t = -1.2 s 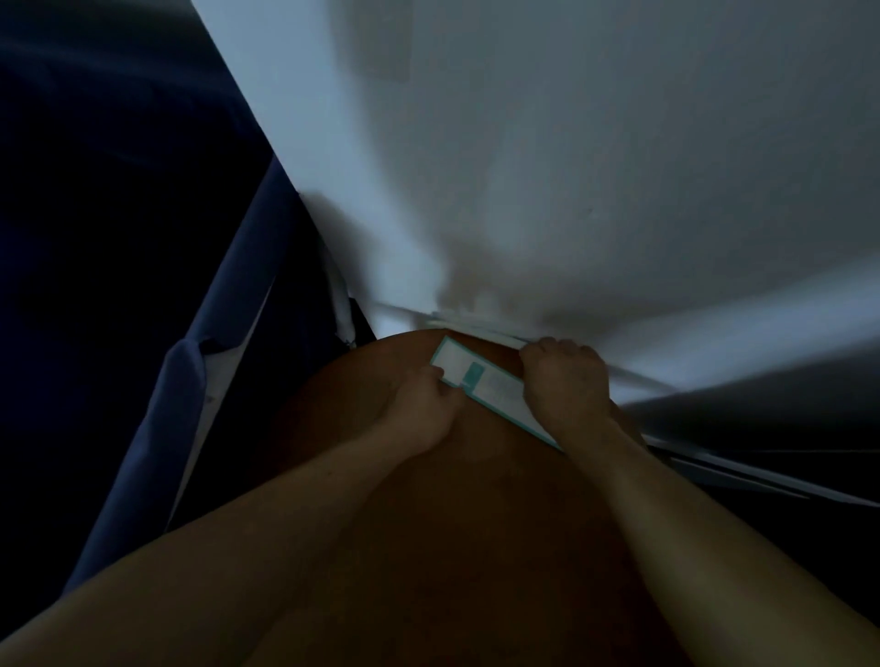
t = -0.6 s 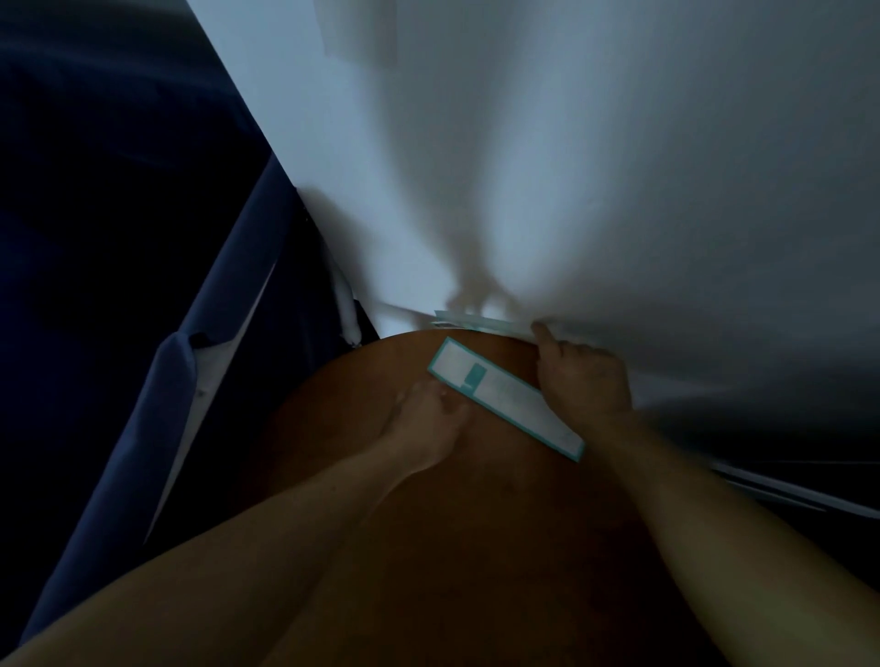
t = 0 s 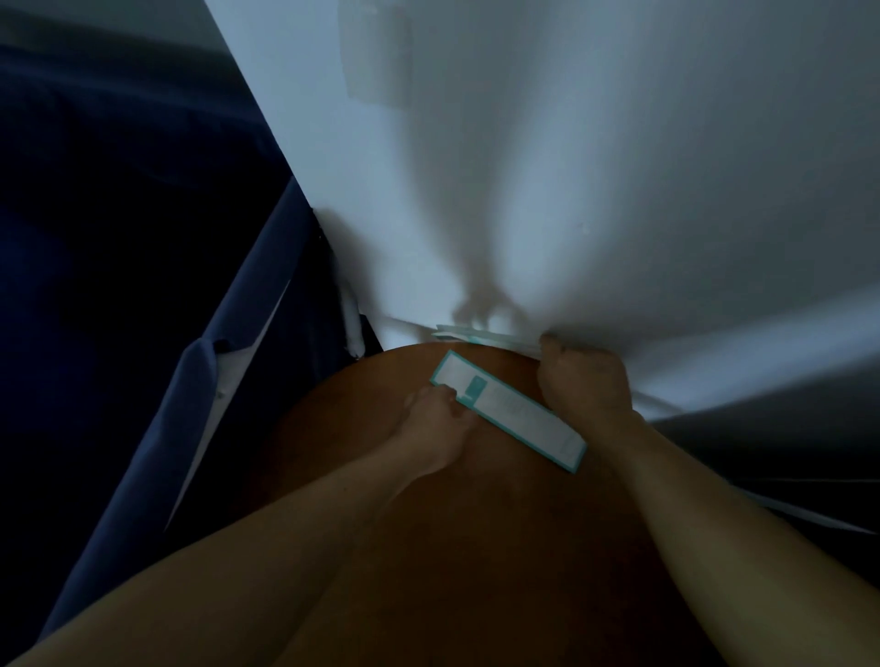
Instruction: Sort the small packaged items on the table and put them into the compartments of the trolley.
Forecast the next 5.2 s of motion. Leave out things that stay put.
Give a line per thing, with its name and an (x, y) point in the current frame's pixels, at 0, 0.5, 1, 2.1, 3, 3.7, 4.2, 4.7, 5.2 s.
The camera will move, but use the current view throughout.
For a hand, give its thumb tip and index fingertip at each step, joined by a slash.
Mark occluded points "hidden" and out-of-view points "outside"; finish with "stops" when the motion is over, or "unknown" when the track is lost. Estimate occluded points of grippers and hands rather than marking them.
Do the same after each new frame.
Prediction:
long white packet with teal border: (509, 411) (509, 411) hidden (465, 420) hidden hidden hidden hidden hidden
long white packet with teal border: (512, 344) (504, 332) (458, 387) (363, 449) hidden hidden hidden hidden hidden
left hand: (473, 405)/(465, 395) (465, 416)/(465, 404) (455, 384)/(463, 384) (378, 434)/(380, 421) unknown
right hand: (562, 381)/(563, 364) (549, 370)/(548, 370) (486, 410)/(491, 426) (462, 434)/(459, 453) unknown

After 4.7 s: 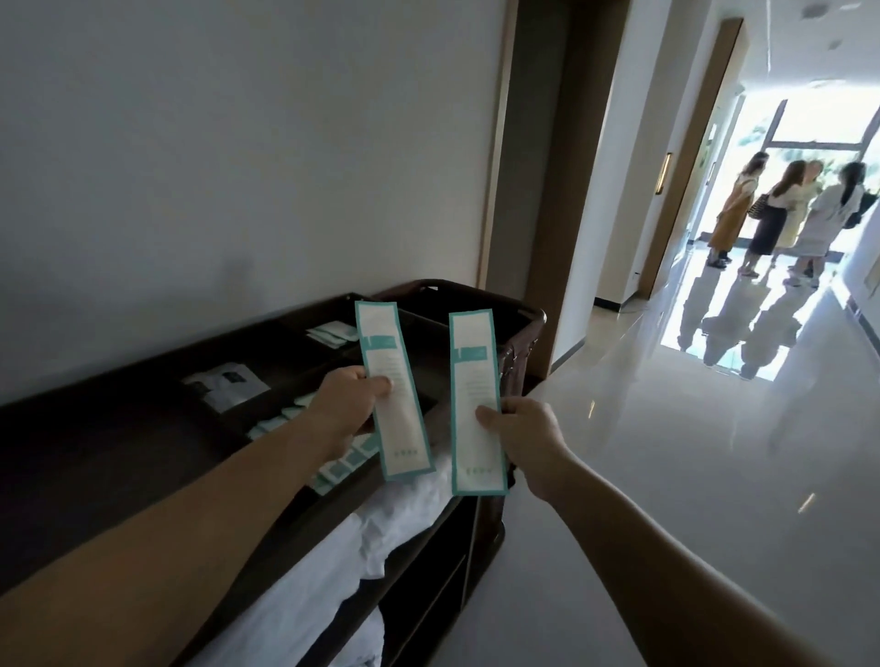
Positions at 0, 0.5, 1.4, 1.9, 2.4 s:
long white packet with teal border: (476, 403) (459, 324) (410, 381) (422, 376) (422, 376)
long white packet with teal border: (393, 391) (376, 352) (340, 341) (373, 334) (416, 357)
left hand: (389, 382)/(393, 379) (373, 347)/(375, 345) (336, 340)/(336, 331) (372, 331)/(369, 328) (373, 323)/(379, 325)
right hand: (478, 408)/(478, 413) (444, 336)/(452, 338) (405, 402)/(415, 395) (393, 329)/(399, 343) (420, 364)/(429, 361)

